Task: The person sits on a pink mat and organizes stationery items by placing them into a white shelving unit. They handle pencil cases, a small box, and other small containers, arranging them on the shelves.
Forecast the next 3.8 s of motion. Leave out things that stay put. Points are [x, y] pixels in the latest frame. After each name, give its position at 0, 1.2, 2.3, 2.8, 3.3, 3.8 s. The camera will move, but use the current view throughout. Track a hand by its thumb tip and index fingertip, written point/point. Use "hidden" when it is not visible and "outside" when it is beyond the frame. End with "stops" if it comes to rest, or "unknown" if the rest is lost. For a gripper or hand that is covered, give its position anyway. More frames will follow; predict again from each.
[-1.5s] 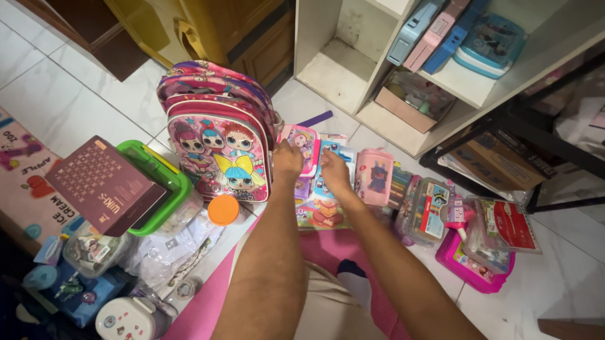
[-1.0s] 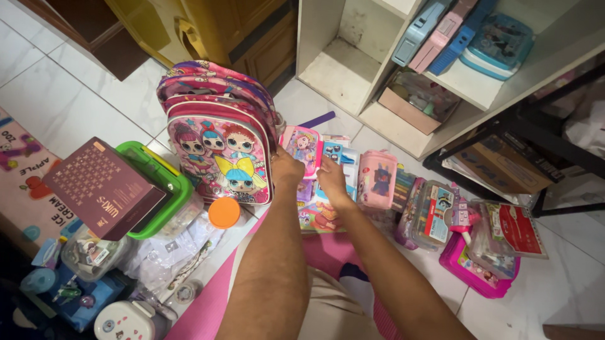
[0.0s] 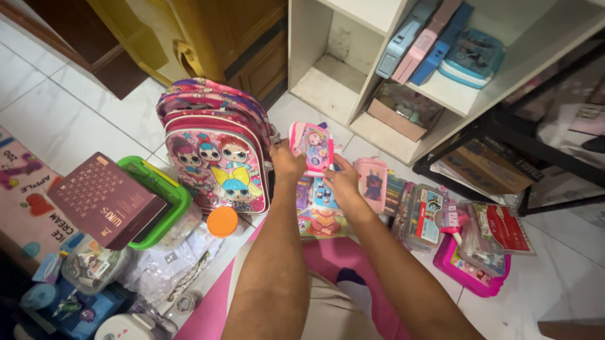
pink cartoon lunch box: [313, 148] [446, 82] [492, 59] [491, 55] [494, 54] [497, 47]
left hand: [303, 155]/[289, 141] [423, 88]/[406, 70] [474, 78]/[446, 56] [476, 82]/[444, 54] [468, 79]/[448, 50] [483, 74]/[448, 53]
right hand: [325, 170]/[333, 155] [455, 117]/[465, 103] [494, 90]/[498, 88] [490, 89]/[484, 93] [492, 86]/[482, 90] [490, 66]/[471, 75]

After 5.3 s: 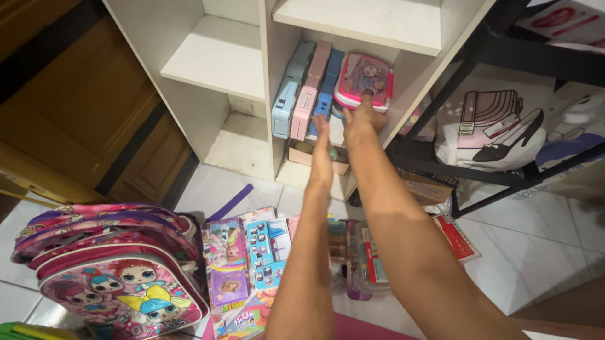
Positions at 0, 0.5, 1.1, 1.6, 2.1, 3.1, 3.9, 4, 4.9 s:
pink cartoon lunch box: [365, 81] [363, 77] [363, 76] [359, 75] [360, 78] [361, 80] [360, 100] stops
left hand: [323, 124]/[318, 116] [321, 126]/[318, 118] [313, 129]/[315, 121] [316, 125]/[322, 116] [315, 127]/[320, 119] [318, 131]/[322, 123] [260, 195]/[256, 186] [253, 206]/[250, 196] [227, 256]/[235, 257]
right hand: [364, 92]/[366, 103] [364, 87]/[355, 105] [365, 87]/[355, 104] [343, 79]/[346, 57] [337, 82]/[338, 68] [343, 104]/[343, 85] [330, 179]/[325, 169] [325, 188]/[320, 178] [276, 311]/[271, 270]

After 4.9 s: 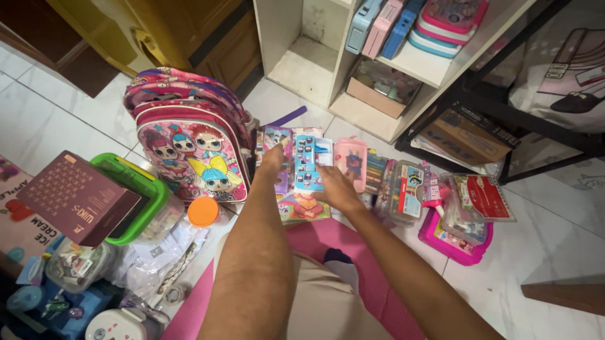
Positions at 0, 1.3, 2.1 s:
blue and white patterned pencil case: [312, 163] [312, 142] [339, 86]
left hand: [280, 146]/[284, 153] [288, 140]/[291, 152] [316, 79]/[318, 87]
right hand: [314, 197]/[317, 164] [324, 175]/[318, 148] [344, 132]/[347, 93]

